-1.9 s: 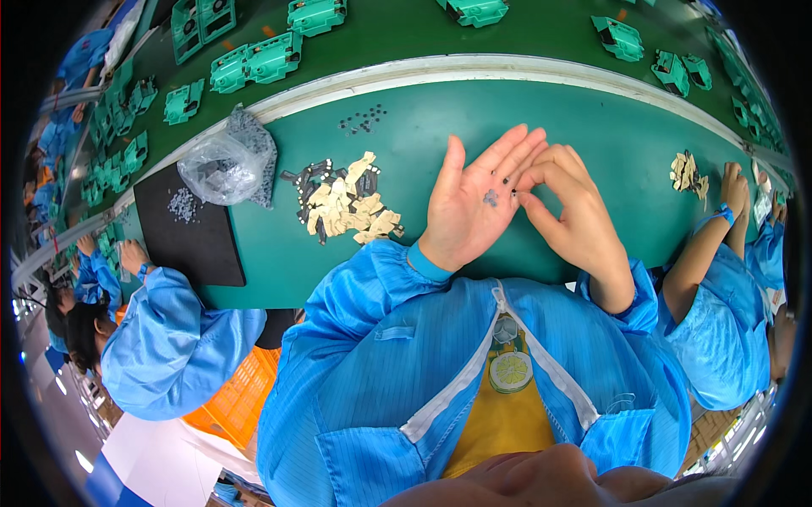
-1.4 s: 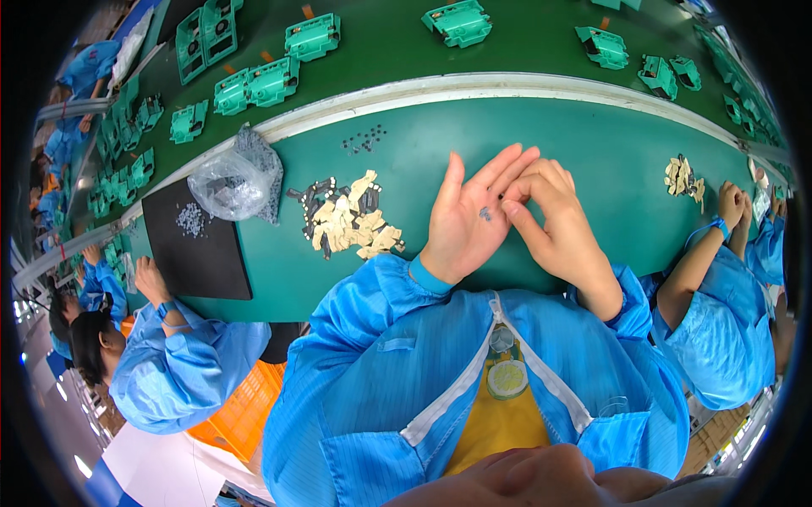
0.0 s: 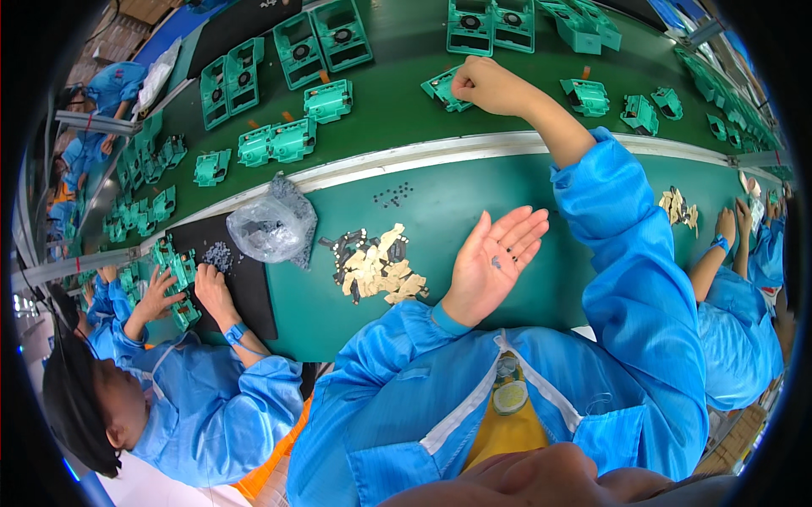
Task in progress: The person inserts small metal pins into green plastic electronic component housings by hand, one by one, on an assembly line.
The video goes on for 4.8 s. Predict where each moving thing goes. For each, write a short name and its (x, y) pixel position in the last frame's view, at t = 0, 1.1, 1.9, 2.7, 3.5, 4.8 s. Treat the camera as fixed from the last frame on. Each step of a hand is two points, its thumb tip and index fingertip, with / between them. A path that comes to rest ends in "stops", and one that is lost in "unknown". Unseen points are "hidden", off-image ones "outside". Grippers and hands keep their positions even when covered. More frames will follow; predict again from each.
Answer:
handful of small metal pins: hidden (502, 264) (502, 266) (488, 247) (560, 269) (523, 244)
right hand: (462, 93)/(464, 94) (450, 94)/(452, 93) (438, 92)/(441, 90) (565, 334)/(565, 333) (618, 266)/(619, 261) (535, 236)/(538, 229)

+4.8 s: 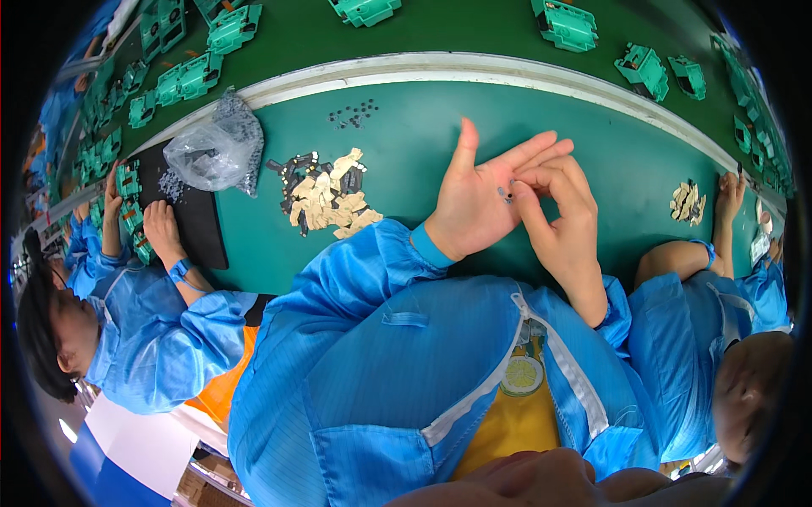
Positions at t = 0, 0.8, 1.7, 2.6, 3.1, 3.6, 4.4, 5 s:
left hand: (457, 117)/(557, 138) (484, 125)/(555, 145) (491, 129)/(564, 151) (495, 131)/(568, 157) (495, 130)/(566, 154) (472, 118)/(549, 126) (480, 124)/(556, 138) (476, 125)/(553, 139)
right hand: (520, 189)/(526, 182) (547, 161)/(551, 158) (553, 31)/(553, 29) (544, 28)/(546, 28) (533, 21)/(539, 18) (552, 170)/(560, 155) (539, 188)/(541, 181) (540, 169)/(543, 167)

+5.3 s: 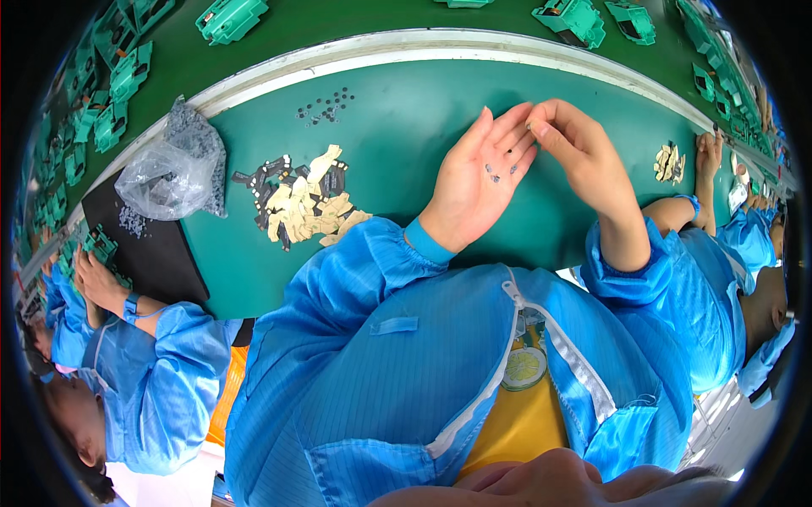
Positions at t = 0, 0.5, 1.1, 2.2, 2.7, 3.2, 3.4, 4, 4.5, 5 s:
left hand: (479, 106)/(532, 109) (493, 112)/(539, 124) (496, 115)/(547, 127) (495, 114)/(551, 130) unknown
right hand: (536, 125)/(532, 129) (542, 128)/(546, 122) (593, 35)/(588, 32) unknown

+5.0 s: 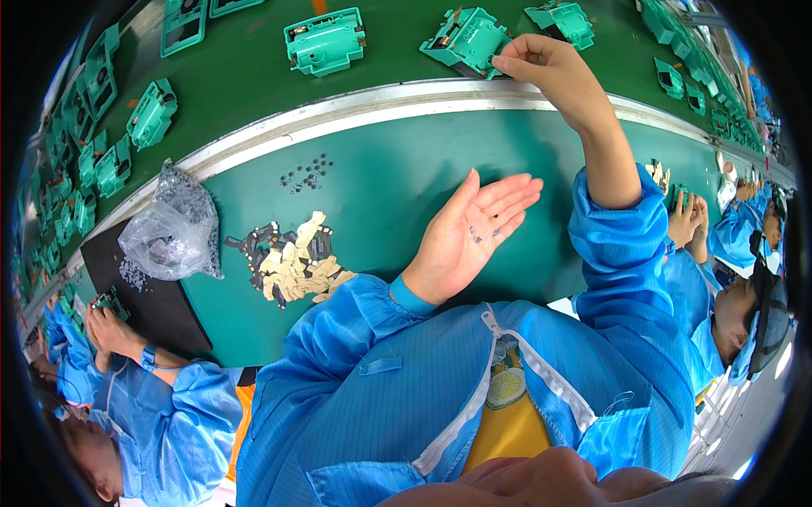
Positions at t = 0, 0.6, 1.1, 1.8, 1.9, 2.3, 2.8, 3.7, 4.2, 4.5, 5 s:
handful of small metal pins: hidden hidden (467, 236) (467, 221) (464, 220) (471, 230) (475, 232) hidden hidden hidden hidden
right hand: (496, 62)/(503, 65) (477, 59)/(489, 63) (453, 60)/(466, 60) (447, 44)/(431, 21) (470, 53)/(463, 35) (510, 219)/(518, 208) (505, 210)/(510, 201) (533, 19)/(533, 14) (521, 21)/(525, 24) (516, 22)/(520, 23) (504, 16)/(505, 14)

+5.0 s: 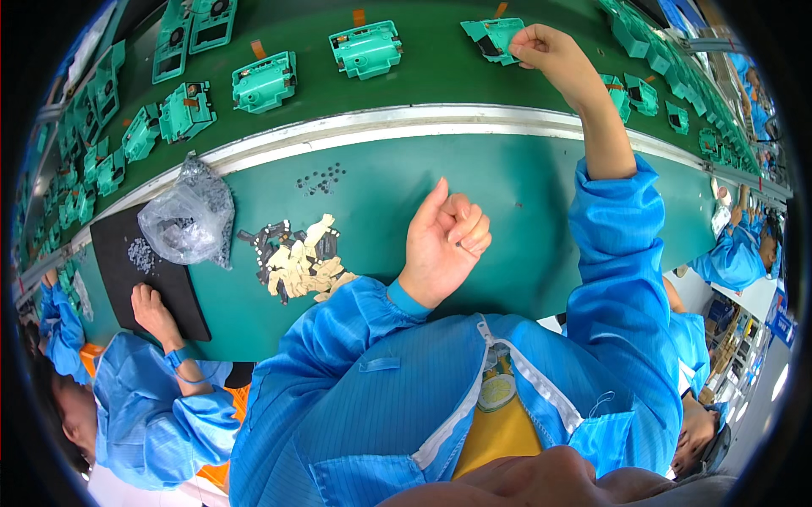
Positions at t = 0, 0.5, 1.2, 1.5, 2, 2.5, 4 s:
right hand: (511, 48)/(512, 46) (496, 50)/(499, 47) (569, 117)/(572, 118) (557, 116)/(558, 120) (548, 155)/(546, 143) (547, 144)/(551, 123) (507, 214)/(508, 209)

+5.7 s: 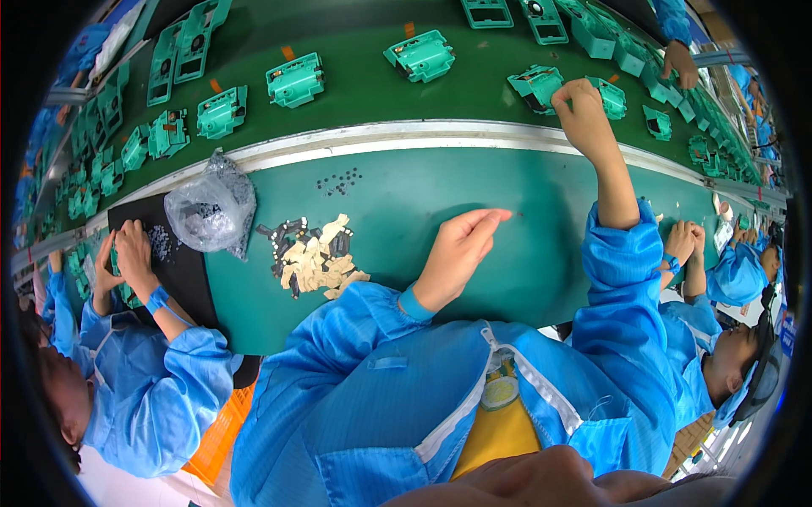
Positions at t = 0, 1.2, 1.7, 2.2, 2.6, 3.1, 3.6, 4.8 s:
right hand: (559, 101)/(558, 98) (498, 236)/(502, 229) (504, 200)/(505, 193) (493, 226)/(496, 220) (397, 170)/(400, 167) (382, 178)/(385, 173) (376, 169)/(379, 163) (577, 90)/(579, 93)

